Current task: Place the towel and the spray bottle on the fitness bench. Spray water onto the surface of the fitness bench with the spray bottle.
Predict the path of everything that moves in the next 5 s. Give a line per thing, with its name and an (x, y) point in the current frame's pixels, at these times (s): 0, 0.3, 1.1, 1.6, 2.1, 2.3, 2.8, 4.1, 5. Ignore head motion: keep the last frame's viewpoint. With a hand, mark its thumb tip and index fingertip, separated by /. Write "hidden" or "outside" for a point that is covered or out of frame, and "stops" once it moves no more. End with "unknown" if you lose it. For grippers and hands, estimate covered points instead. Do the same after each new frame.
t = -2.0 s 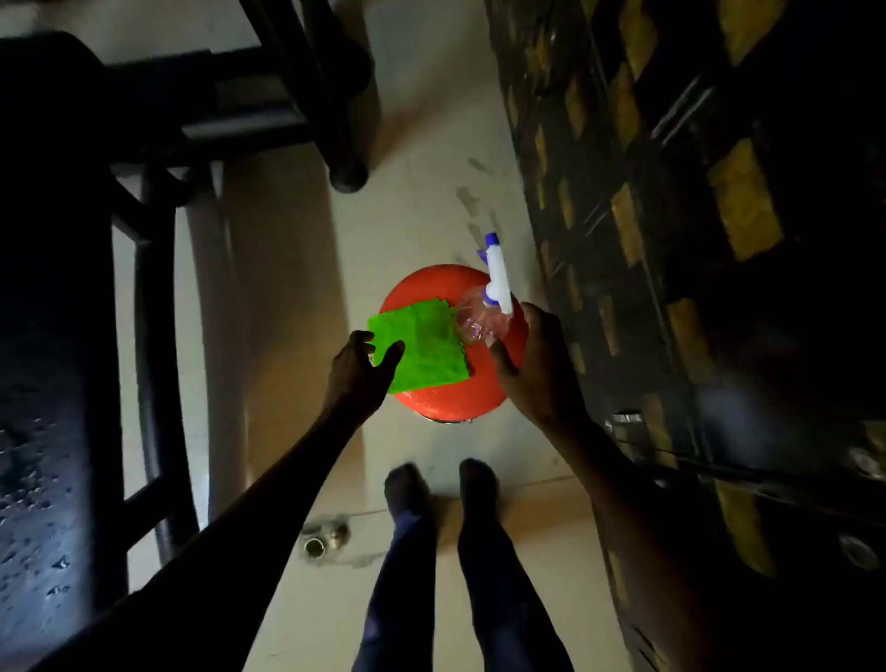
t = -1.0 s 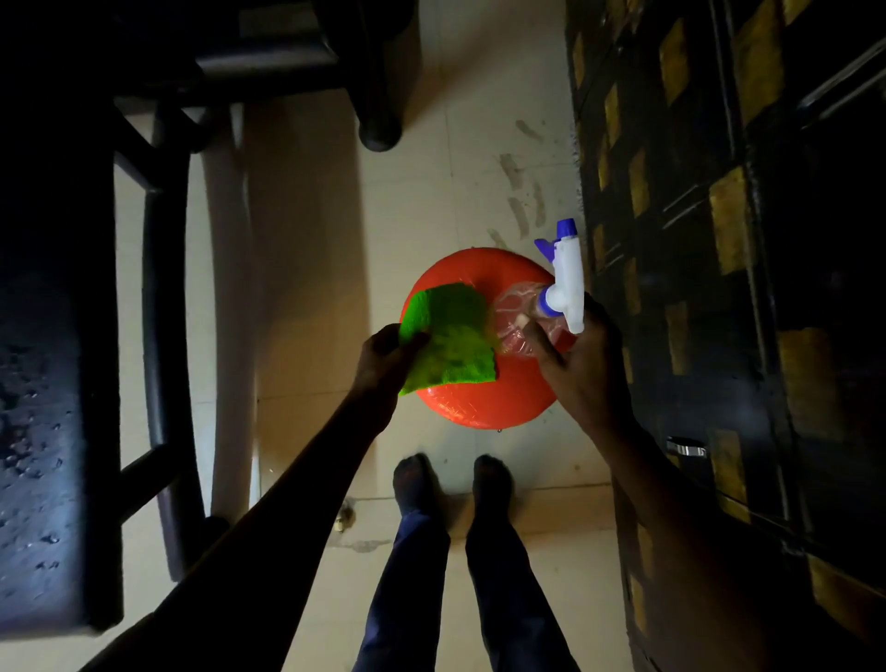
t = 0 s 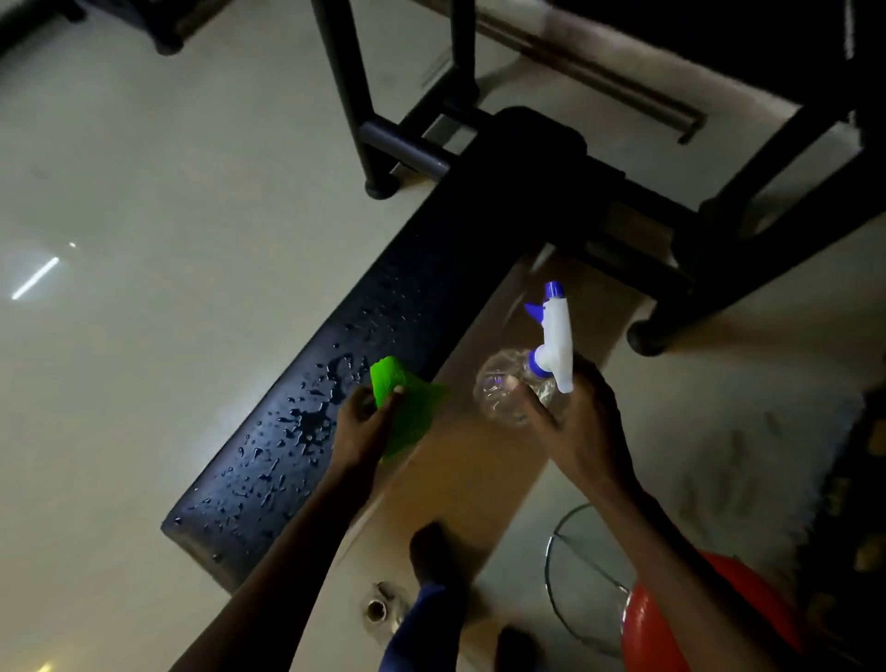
green towel: (407, 403) (397, 350) (399, 312) (393, 317) stops
clear spray bottle with white and blue trigger: (523, 371) (459, 294) (437, 258) (415, 290) (450, 341) (452, 352) (415, 398) (410, 495) (467, 300)
left hand: (400, 388)/(394, 383) (384, 332)/(381, 335) (410, 322)/(379, 312) (446, 325)/(401, 307) (391, 411)/(345, 391) (381, 442)/(334, 416) (329, 483)/(286, 468) (314, 505)/(269, 491) (396, 363)/(373, 351)
right hand: (510, 385)/(528, 368) (447, 306)/(463, 286) (430, 267)/(434, 246) (395, 270)/(405, 264) (376, 322)/(384, 319) (376, 337)/(386, 337) (335, 380)/(344, 380) (327, 489)/(330, 480) (428, 270)/(430, 255)

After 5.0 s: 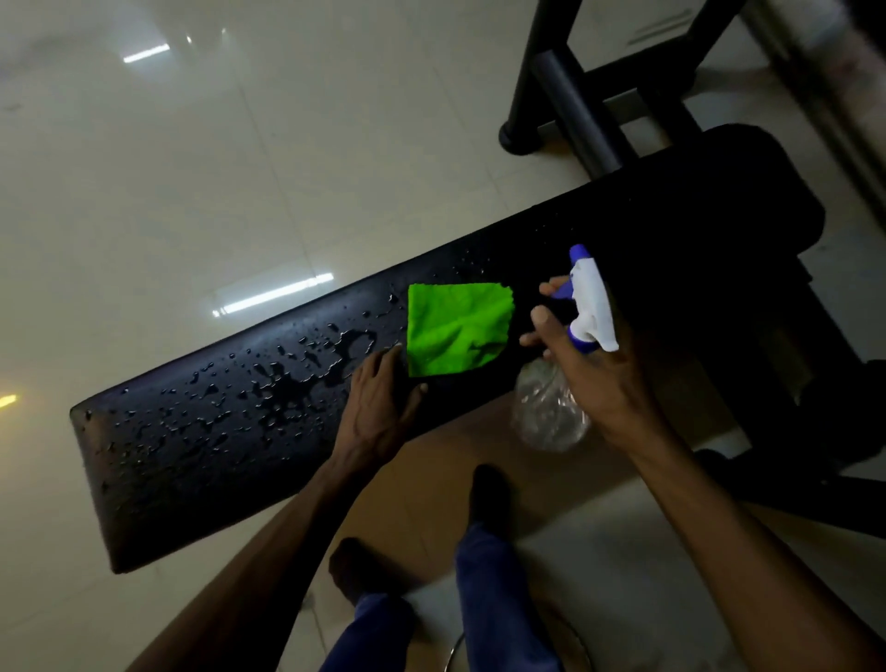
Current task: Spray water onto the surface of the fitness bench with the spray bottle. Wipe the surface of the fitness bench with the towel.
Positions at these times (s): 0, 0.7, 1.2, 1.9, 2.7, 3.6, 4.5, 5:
green towel: (457, 327) (462, 325) (453, 348) (429, 332) (440, 283) (424, 278) (390, 289) (370, 301)
clear spray bottle with white and blue trigger: (563, 374) (567, 273) (590, 277) stops
left hand: (422, 387)/(403, 352) (440, 341)/(433, 351) (446, 346)/(443, 345) (358, 397)/(348, 389) (372, 350)/(341, 316) (373, 352)/(341, 317) (345, 361)/(316, 326) (314, 380)/(288, 345)
right hand: (538, 312)/(552, 288) (563, 246)/(605, 203) (495, 369)/(452, 399) (425, 380)/(422, 373) (407, 286)/(407, 250) (388, 271)/(391, 252) (356, 283)/(359, 266) (335, 299)/(337, 276)

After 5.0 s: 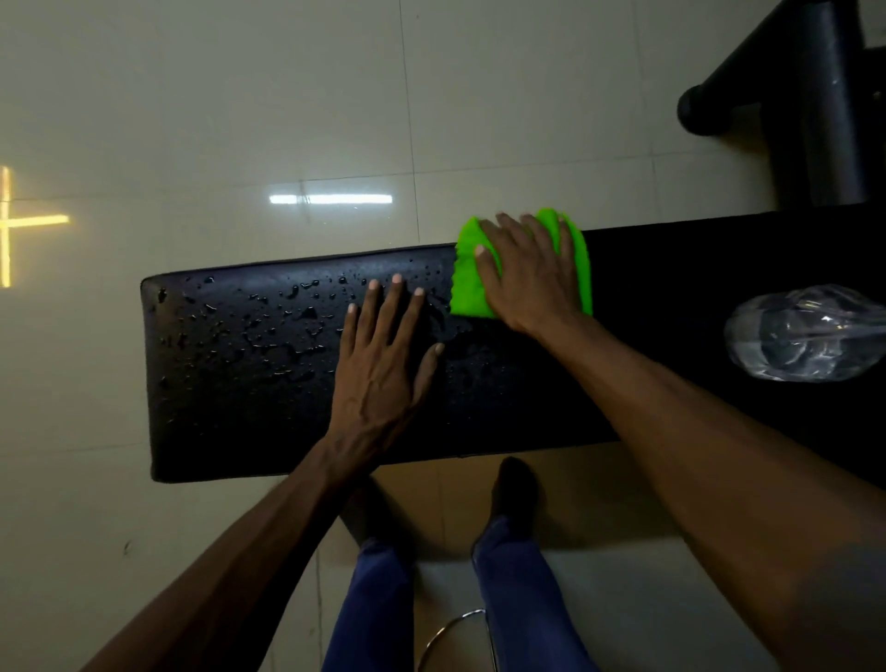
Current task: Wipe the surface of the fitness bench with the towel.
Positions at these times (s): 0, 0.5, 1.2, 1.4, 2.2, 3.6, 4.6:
green towel: (521, 267) (489, 274) (474, 267) (421, 282) (378, 278) (267, 292) (246, 314)
left hand: (434, 346)/(413, 291) (405, 345)/(386, 289) (338, 345)/(315, 290) (328, 349)/(304, 294) (265, 367)/(238, 317) (221, 421)/(189, 374) (279, 312)/(256, 263)
right hand: (484, 252)/(488, 223) (452, 266)/(454, 232) (436, 252)/(440, 227) (381, 279)/(387, 241) (332, 261)/(343, 238) (215, 289)/(215, 243) (318, 297)/(318, 256)

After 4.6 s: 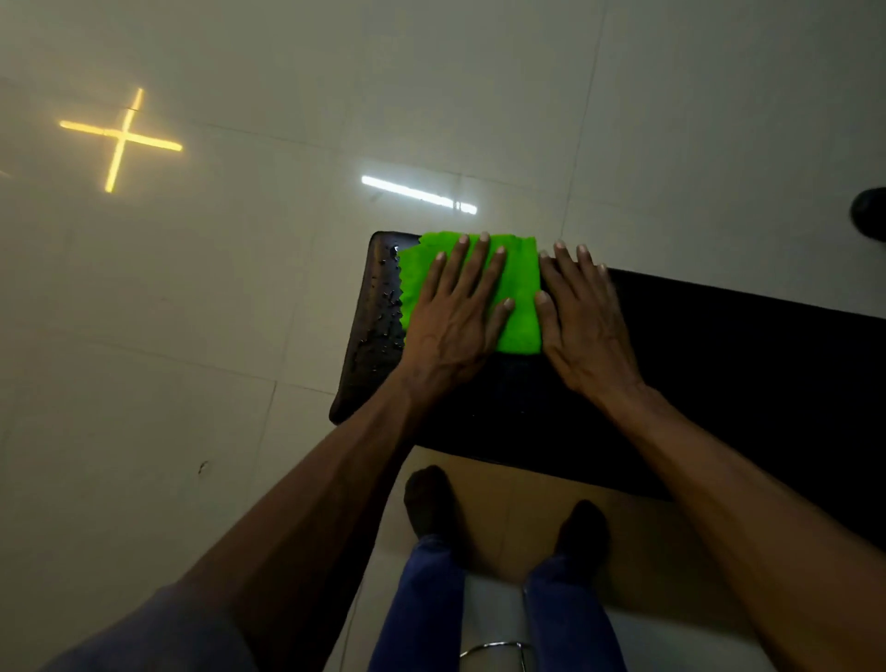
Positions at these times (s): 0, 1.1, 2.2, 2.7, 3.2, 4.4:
green towel: (471, 292) (415, 323) (411, 322) (385, 363) (405, 400) (429, 394)
left hand: (507, 300)/(495, 247) (435, 334)/(399, 289) (436, 320)/(410, 273) (397, 368)/(366, 324) (431, 408)/(412, 361) (357, 404)/(354, 349)
right hand: (544, 296)/(548, 257) (539, 301)/(548, 252) (530, 315)/(524, 268) (527, 318)/(523, 268) (529, 318)/(524, 270) (411, 412)/(434, 359)

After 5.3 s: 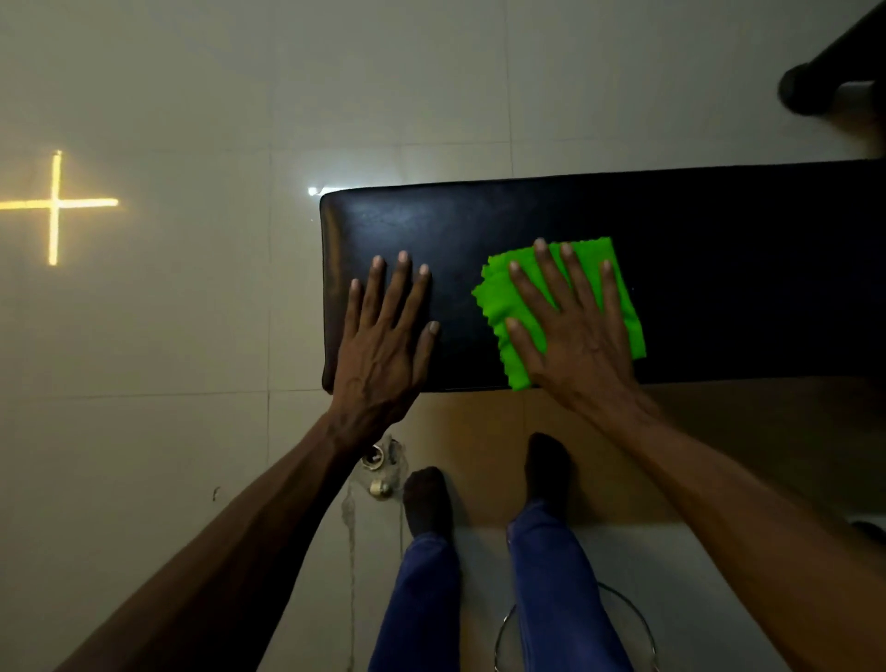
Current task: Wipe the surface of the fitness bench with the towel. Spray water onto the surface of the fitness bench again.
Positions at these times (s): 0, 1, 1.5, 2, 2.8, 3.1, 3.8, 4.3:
green towel: (559, 309) (612, 327) (678, 318) (724, 297) (780, 344) (775, 322) (787, 286) (814, 288)
left hand: (428, 323)/(417, 269) (495, 303)/(490, 249) (533, 306)/(530, 254) (610, 300)/(604, 248) (719, 297)/(720, 243) (725, 293)/(720, 241) (756, 268)/(734, 225) (882, 276)/(882, 228)
right hand: (515, 319)/(522, 262) (580, 328)/(590, 276) (657, 311)/(673, 262) (713, 284)/(732, 236) (792, 356)/(803, 304) (783, 314)/(805, 264) (812, 288)/(817, 240) outside

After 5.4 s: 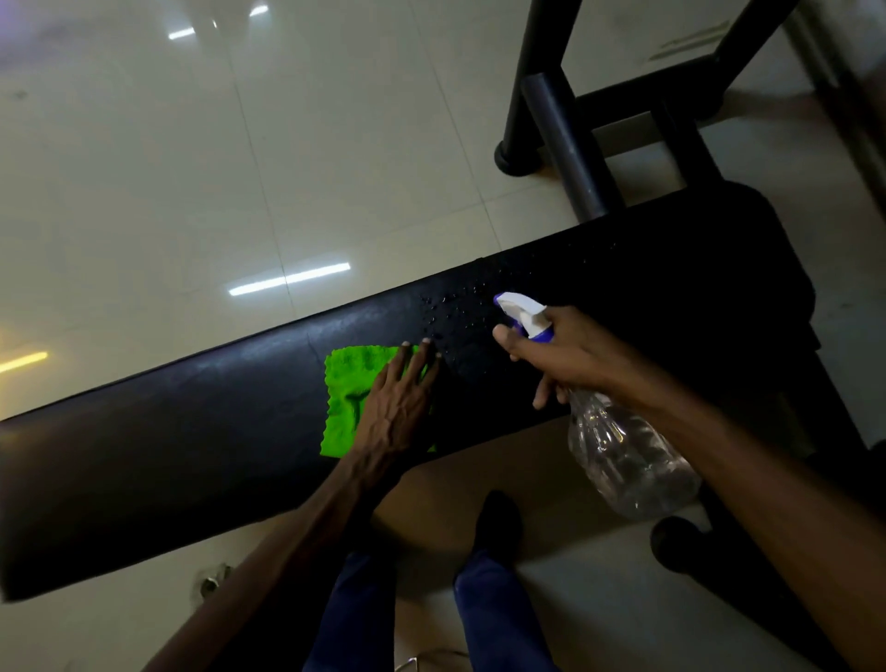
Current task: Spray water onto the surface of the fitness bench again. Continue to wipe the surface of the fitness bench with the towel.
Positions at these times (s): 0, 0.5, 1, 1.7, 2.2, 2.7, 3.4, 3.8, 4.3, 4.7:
green towel: (371, 400) (371, 400) (371, 400) (371, 400) (371, 400) (381, 404) (265, 453) (265, 453) (356, 409) (439, 367)
clear spray bottle with white and blue trigger: (606, 423) (647, 428) (778, 436) (813, 529) (675, 574) (515, 443) (228, 396) (248, 377) stops
left hand: (433, 399)/(438, 347) (454, 384)/(457, 335) (572, 371)/(578, 316) (586, 386)/(590, 328) (495, 408)/(501, 357) (398, 425)/(388, 375) (240, 480)/(220, 430) (256, 482)/(246, 439) (304, 481)/(305, 447) (358, 450)/(351, 417)
right hand: (496, 325)/(509, 334) (543, 320)/(560, 330) (743, 294)/(741, 321) (810, 381)/(814, 358) (615, 438)/(607, 435) (481, 413)/(498, 382) (156, 386)/(187, 330) (293, 417)/(316, 352) (410, 400)/(432, 388) (477, 334)/(481, 314)

